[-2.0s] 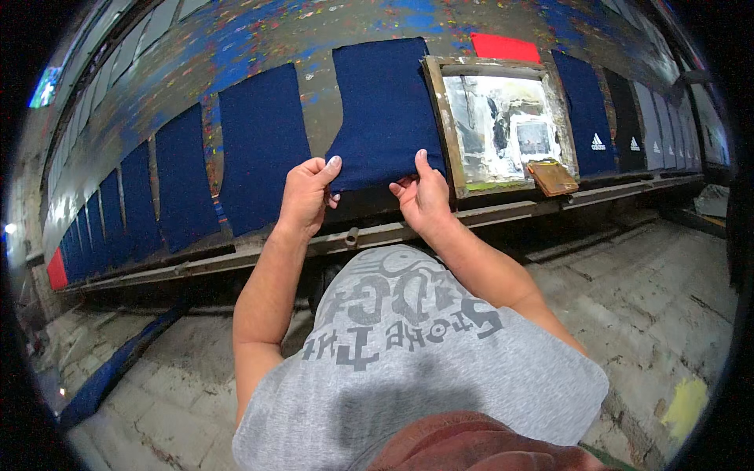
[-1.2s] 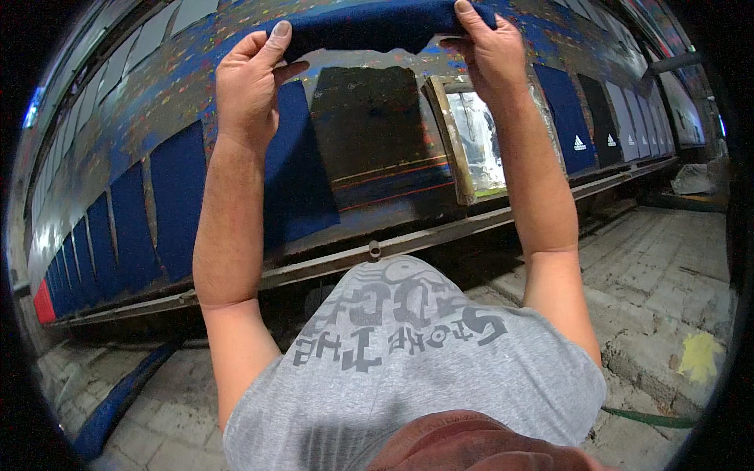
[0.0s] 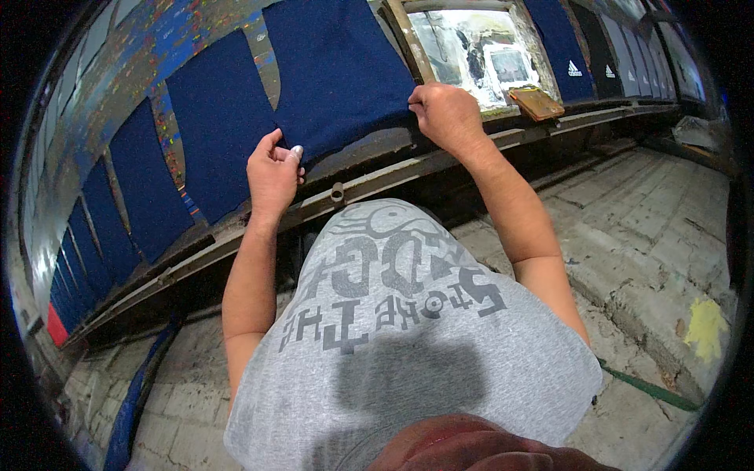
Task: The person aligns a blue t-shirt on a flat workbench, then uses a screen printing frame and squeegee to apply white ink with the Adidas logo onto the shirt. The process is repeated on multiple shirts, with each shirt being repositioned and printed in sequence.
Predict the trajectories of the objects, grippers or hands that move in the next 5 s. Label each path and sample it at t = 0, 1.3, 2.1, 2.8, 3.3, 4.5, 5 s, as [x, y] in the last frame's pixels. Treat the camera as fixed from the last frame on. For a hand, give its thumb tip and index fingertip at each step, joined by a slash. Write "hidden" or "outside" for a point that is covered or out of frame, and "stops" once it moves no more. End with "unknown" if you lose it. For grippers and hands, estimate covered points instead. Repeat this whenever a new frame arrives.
navy blue fabric panel: [338, 68] [341, 79] [348, 82] [358, 50] stops
wooden squeegee: [536, 104] [536, 104] [528, 98] [528, 78] [536, 71] [519, 83] [516, 83]
left hand: [298, 149]/[283, 132] [312, 147]/[307, 108] [368, 68]/[362, 30] [426, 131]/[397, 70] [434, 134]/[405, 74] [427, 133]/[400, 71] [425, 135]/[397, 72]
right hand: [415, 107]/[416, 104] [420, 128]/[422, 131] [527, 125]/[531, 113] [548, 89]/[543, 74] [539, 78]/[540, 66] [539, 74]/[526, 67] [535, 78]/[523, 69]

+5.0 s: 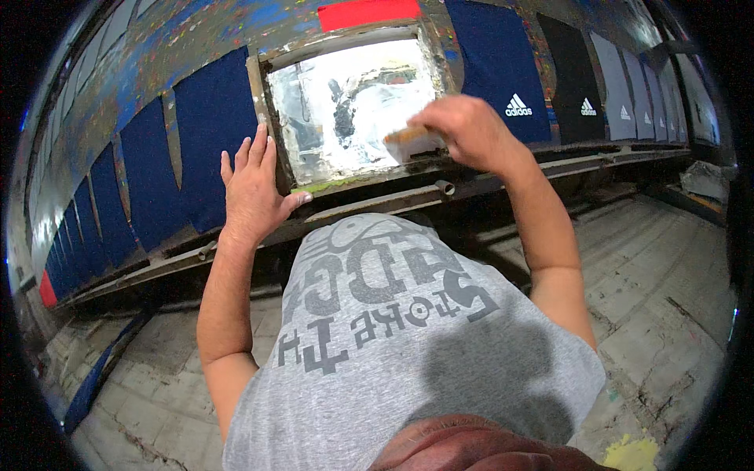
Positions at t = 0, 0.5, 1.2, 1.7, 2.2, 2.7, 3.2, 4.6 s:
wooden squeegee: [410, 137] [406, 137] [397, 112] [406, 166] stops
left hand: [300, 200]/[269, 138] [301, 199]/[267, 138] [298, 197]/[267, 139] [283, 148]/[256, 131] [287, 148]/[274, 140] [288, 156]/[273, 141] [286, 157]/[264, 148] [264, 161]/[240, 143]
right hand: [440, 129]/[416, 119] [435, 130]/[415, 125] [424, 111]/[399, 102] [423, 184]/[418, 158] outside/[386, 5] [367, 2]/[379, 20] outside/[375, 12] [437, 142]/[428, 124]

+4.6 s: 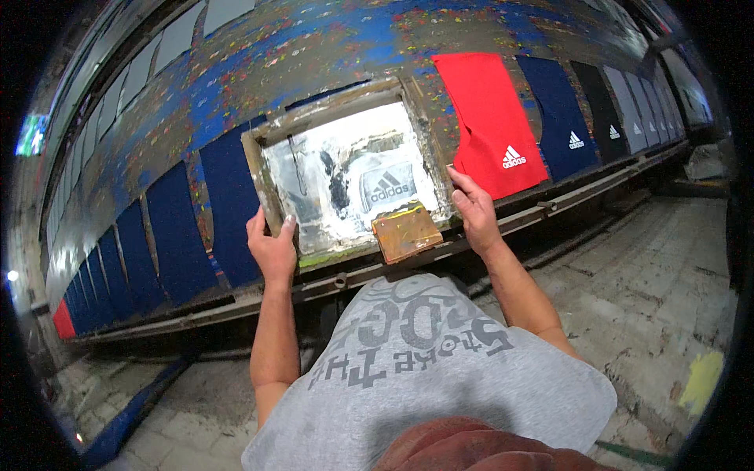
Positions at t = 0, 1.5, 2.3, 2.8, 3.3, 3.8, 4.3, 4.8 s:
wooden screen printing frame: [350, 174] [364, 191] [359, 202] [349, 179] stops
wooden squeegee: [406, 233] [406, 233] [406, 256] [404, 253] [397, 218] [402, 238] [397, 213] [401, 227]
left hand: [289, 220]/[266, 203] [292, 238]/[276, 223] [331, 265]/[275, 230] [344, 268]/[297, 228] [343, 261]/[299, 222] [341, 255]/[297, 218] [336, 251]/[294, 213] [334, 238]/[289, 203]
right hand: [453, 191]/[446, 170] [448, 229]/[454, 189] [429, 272]/[414, 255] [436, 257]/[414, 245] [424, 213]/[403, 207] [428, 233]/[404, 232] [425, 212]/[400, 207] [422, 233]/[410, 217]

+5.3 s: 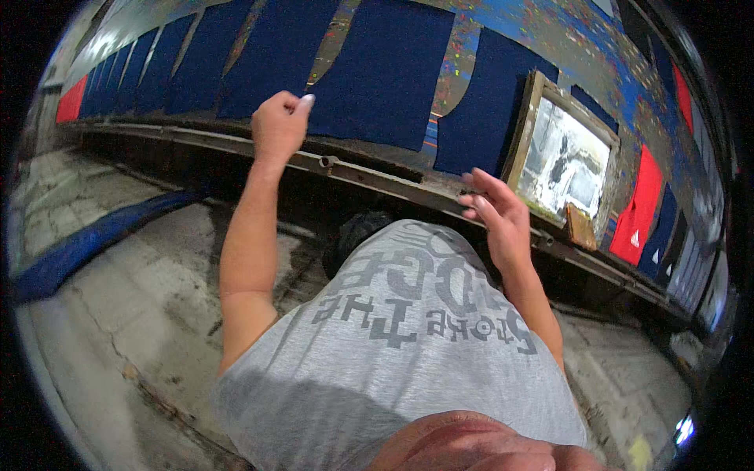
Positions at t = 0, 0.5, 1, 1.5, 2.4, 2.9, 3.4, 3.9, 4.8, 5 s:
navy blue fabric panel: [383, 73] [382, 70] [386, 66] outside [361, 73] [359, 76] [364, 71] [373, 54] [340, 70] [340, 70]
wooden squeegee: [580, 227] [580, 227] [580, 227] [580, 227] [580, 227] [580, 227] [580, 227] [580, 227] [562, 227] [566, 218]
left hand: [307, 99]/[297, 110] [329, 113]/[314, 123] [335, 98]/[332, 109] outside [297, 102]/[293, 80] [294, 111]/[289, 83] [295, 116]/[289, 78] [373, 129]/[393, 97] [487, 152]/[479, 113] [485, 154]/[488, 117]
right hand: [475, 198]/[473, 171] [423, 133]/[419, 128] [418, 126]/[416, 138] outside [400, 132]/[407, 132] [394, 140]/[399, 138] [399, 140]/[403, 138] [394, 141]/[403, 140] [568, 253]/[569, 228] [580, 233]/[577, 218]

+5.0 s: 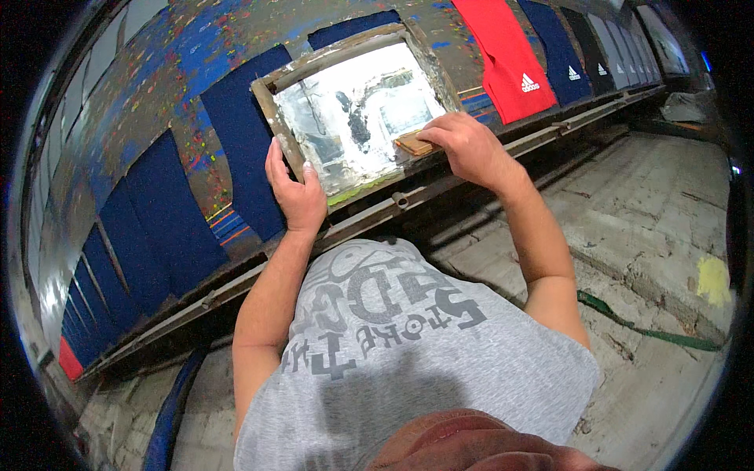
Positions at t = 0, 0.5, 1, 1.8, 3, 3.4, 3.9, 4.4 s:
wooden screen printing frame: [358, 115] [358, 115] [358, 115] [356, 114] [301, 126] [148, 246] [153, 269] [149, 276]
wooden squeegee: [416, 144] [409, 142] [398, 141] [157, 271] stops
left hand: [303, 165]/[274, 140] [302, 171]/[282, 139] [297, 167]/[269, 146] [311, 160]/[278, 143] [278, 178]/[237, 164] [159, 286]/[151, 289] [162, 312]/[158, 315] [142, 322]/[132, 334]
right hand: [446, 141]/[427, 132] [437, 140]/[417, 135] [431, 140]/[409, 133] [337, 28]/[354, 27] outside [398, 117]/[382, 98] [405, 174]/[410, 172] [391, 170]/[400, 170]

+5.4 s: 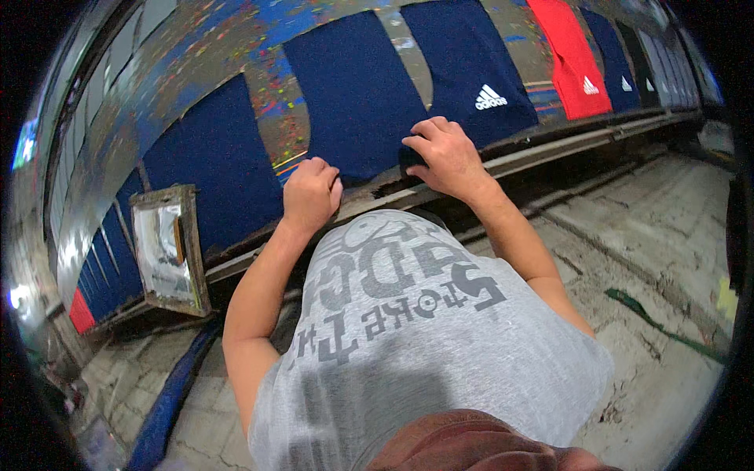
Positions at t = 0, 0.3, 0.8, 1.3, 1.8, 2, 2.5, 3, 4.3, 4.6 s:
navy blue fabric panel: [357, 97] [343, 62] [297, 75] [334, 115] [332, 117] [328, 112] [330, 103] [331, 96] [331, 96] hidden
wooden screen printing frame: [167, 251] [167, 251] [167, 251] [167, 251] [167, 251] [167, 251] [167, 251] [167, 251] [177, 211] [289, 120]
left hand: [335, 181]/[334, 174] [282, 109]/[281, 101] [226, 118]/[228, 111] [297, 187]/[298, 183] [298, 195]/[295, 191] [297, 192]/[287, 176] [378, 156]/[367, 113] [311, 203]/[312, 160] [171, 289]/[157, 284] [239, 183]/[219, 167]
right hand: [413, 163]/[414, 149] [414, 74]/[416, 76] [387, 60]/[369, 48] [399, 146]/[399, 142] [401, 153]/[403, 148] [398, 154]/[401, 149] [411, 157]/[412, 150] [292, 293]/[244, 283] [265, 173]/[255, 147] [400, 116]/[396, 92]

